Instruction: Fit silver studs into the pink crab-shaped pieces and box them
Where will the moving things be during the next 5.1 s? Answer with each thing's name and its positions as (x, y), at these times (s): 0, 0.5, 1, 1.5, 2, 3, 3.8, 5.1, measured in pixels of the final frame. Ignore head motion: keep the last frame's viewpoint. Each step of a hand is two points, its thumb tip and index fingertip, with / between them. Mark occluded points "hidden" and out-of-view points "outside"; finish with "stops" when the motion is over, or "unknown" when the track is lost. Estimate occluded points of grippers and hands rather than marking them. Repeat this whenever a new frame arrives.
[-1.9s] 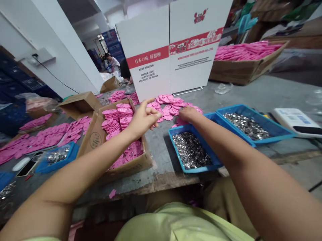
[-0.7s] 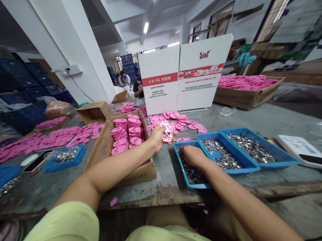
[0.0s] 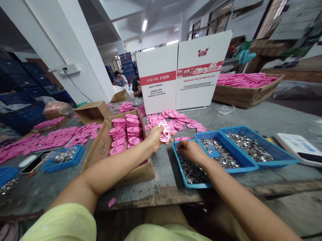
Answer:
pink crab-shaped piece: (165, 131) (165, 132) (169, 134) (170, 134) (168, 127) (170, 127) (172, 129) (172, 132)
left hand: (164, 127)/(168, 126) (165, 127)/(169, 128) (179, 140)/(174, 135) (180, 141)/(175, 134) (180, 136)/(171, 125) (181, 134)/(172, 126) (184, 138)/(174, 128) (182, 136)/(177, 132)
right hand: (182, 149)/(177, 150) (181, 143)/(178, 144) (179, 137)/(184, 139) (176, 138)/(180, 139) (181, 133)/(181, 137) (186, 134)/(187, 136) (181, 136)/(185, 139) (182, 134)/(186, 139)

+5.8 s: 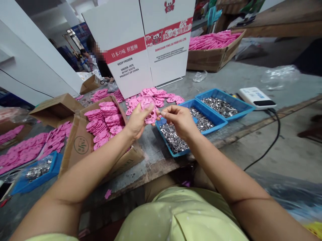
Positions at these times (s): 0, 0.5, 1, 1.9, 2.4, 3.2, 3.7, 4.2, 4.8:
pink crab-shaped piece: (149, 112) (153, 107) (154, 108) (153, 108) (149, 110) (152, 111) (151, 111) (157, 117) (150, 114)
small silver stud: hidden hidden hidden hidden hidden hidden hidden (173, 111) (163, 119)
left hand: (160, 105)/(153, 107) (161, 116)/(157, 94) (163, 118)/(157, 99) (156, 113)/(155, 98) (153, 117)/(153, 101) (155, 115)/(157, 108) (154, 116)/(158, 109) (167, 122)/(164, 113) (171, 120)/(159, 111)
right hand: (158, 113)/(164, 117) (161, 110)/(165, 114) (159, 111)/(162, 114) (159, 110)/(164, 113) (191, 109)/(190, 107) (191, 117)/(189, 117) (193, 113)/(189, 113) (175, 112)/(175, 111) (163, 116)/(162, 116)

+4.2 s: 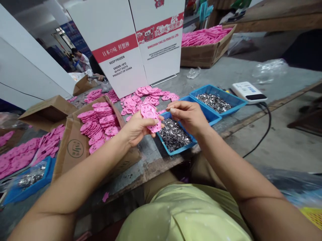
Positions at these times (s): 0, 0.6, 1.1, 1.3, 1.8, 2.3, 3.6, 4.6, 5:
pink crab-shaped piece: (150, 116) (144, 114) (143, 113) (143, 114) (149, 114) (157, 113) (158, 113) (155, 115) (153, 115)
small silver stud: (167, 110) (156, 118) (157, 118) (155, 119) (157, 114) hidden hidden hidden hidden
left hand: (161, 122)/(157, 112) (165, 120)/(152, 110) (163, 118)/(151, 109) (162, 117)/(151, 109) (160, 124)/(158, 113) (166, 122)/(163, 109) (166, 123)/(164, 105) (161, 122)/(159, 112) (158, 123)/(155, 112)
right hand: (168, 111)/(169, 110) (156, 116)/(155, 115) (159, 114)/(160, 116) (156, 114)/(159, 118) (158, 111)/(162, 116) (160, 113)/(164, 117) (159, 113)/(164, 116) (160, 111)/(165, 115) (210, 96)/(211, 96)

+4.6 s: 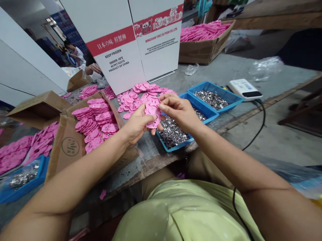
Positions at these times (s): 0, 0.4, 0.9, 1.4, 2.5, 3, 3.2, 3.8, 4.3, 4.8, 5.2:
pink crab-shaped piece: (153, 111) (151, 111) (149, 112) (148, 112) (148, 112) (148, 113) (146, 111) (145, 115) (139, 108) (145, 106) (146, 107)
small silver stud: hidden hidden hidden hidden hidden hidden (175, 106) (153, 117) (148, 113) (151, 110) (149, 113)
left hand: (160, 119)/(157, 108) (156, 120)/(153, 108) (156, 118)/(152, 109) (154, 117)/(150, 110) (154, 118)/(150, 110) (154, 117)/(150, 110) (157, 117)/(150, 109) (159, 121)/(151, 114) (154, 114)/(142, 107) (145, 111)/(148, 96) (147, 111)/(152, 92)
right hand: (159, 108)/(163, 112) (208, 93)/(208, 93) (207, 100)/(210, 101) (209, 100)/(209, 102) (210, 98)/(209, 100) (210, 95)/(210, 95) (177, 105)/(182, 105) (153, 117)/(160, 121) (145, 113)/(154, 115) (153, 106)/(156, 109) (150, 110)/(153, 113)

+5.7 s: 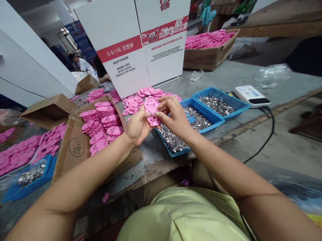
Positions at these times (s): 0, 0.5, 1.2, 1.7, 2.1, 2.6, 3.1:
small silver stud: hidden hidden hidden (215, 97) (171, 109) (162, 110) (160, 112)
left hand: (153, 115)/(157, 99) (156, 115)/(158, 107) (157, 114)/(158, 107) (147, 105)/(159, 106) (156, 109)/(156, 103) (161, 115)/(154, 93) (162, 115)/(154, 93)
right hand: (156, 111)/(159, 111) (211, 105)/(211, 105) (213, 104)/(213, 103) (213, 99)/(218, 97) (171, 108)/(180, 109) (162, 111)/(166, 114) (160, 111)/(166, 114)

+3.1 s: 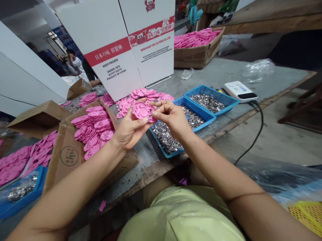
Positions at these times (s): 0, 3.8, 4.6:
left hand: (152, 119)/(144, 96) (142, 113)/(139, 106) (134, 110)/(137, 109)

